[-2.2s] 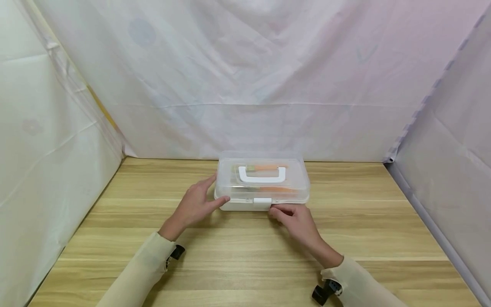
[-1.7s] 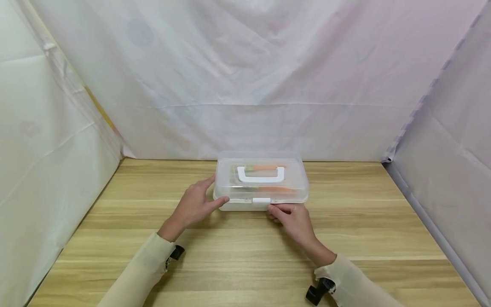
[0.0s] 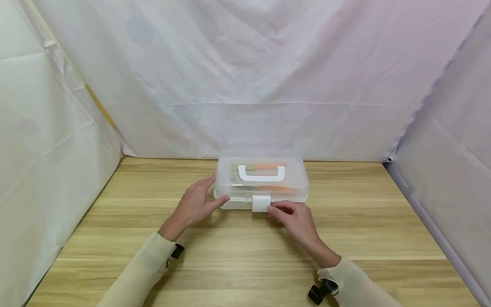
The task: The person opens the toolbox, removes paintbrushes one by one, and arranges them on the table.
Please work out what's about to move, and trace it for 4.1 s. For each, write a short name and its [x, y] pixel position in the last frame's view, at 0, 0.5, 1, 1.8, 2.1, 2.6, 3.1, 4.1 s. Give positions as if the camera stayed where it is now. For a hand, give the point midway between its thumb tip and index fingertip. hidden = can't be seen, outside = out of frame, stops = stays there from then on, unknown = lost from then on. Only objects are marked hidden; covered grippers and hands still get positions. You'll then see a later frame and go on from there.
right hand: [268, 210] [270, 210] [268, 215] [270, 217] [285, 213] [314, 188] [305, 187] [302, 192]

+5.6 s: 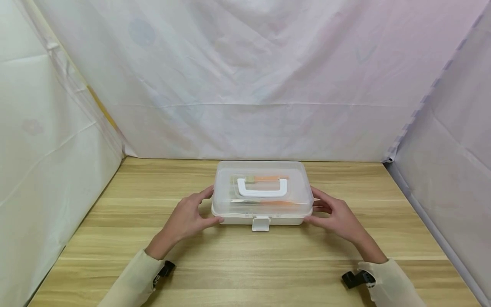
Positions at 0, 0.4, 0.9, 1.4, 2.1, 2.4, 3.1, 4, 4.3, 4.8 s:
left hand: [219, 204] [219, 203] [218, 203] [218, 201] [219, 194] [218, 192] [218, 192] [213, 187] [213, 184] [214, 178]
right hand: [307, 202] [308, 203] [307, 202] [308, 201] [310, 193] [311, 191] [314, 185] stops

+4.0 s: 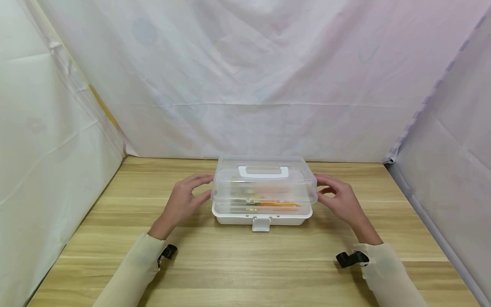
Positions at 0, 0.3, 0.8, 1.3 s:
left hand: [214, 187] [214, 184] [215, 178] [213, 172]
right hand: [314, 185] [314, 186] [315, 182] [314, 174]

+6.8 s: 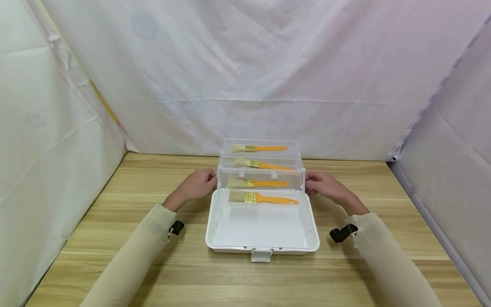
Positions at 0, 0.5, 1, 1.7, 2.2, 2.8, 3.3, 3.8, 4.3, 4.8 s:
wide orange-handled paintbrush: [263, 199] [263, 199] [263, 199] [263, 199] [263, 199] [263, 199] [263, 198] [265, 197] [270, 191] [276, 182]
left hand: [217, 181] [215, 184] [214, 183] [220, 190] stops
right hand: [303, 185] [303, 184] [313, 179] [290, 184] [268, 193] [265, 198] [264, 199] [265, 199] [271, 193] [279, 185]

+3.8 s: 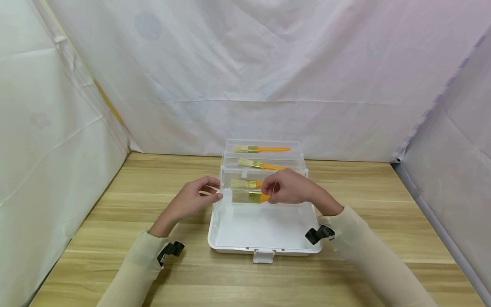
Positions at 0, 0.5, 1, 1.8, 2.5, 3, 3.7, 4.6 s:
wide orange-handled paintbrush: [267, 198] [272, 191] [279, 183] [305, 171] [323, 174] [321, 180] [317, 183] [317, 185]
right hand: [267, 200] [274, 193] [281, 185] [308, 173] [324, 175] [322, 181] [318, 183] [318, 185]

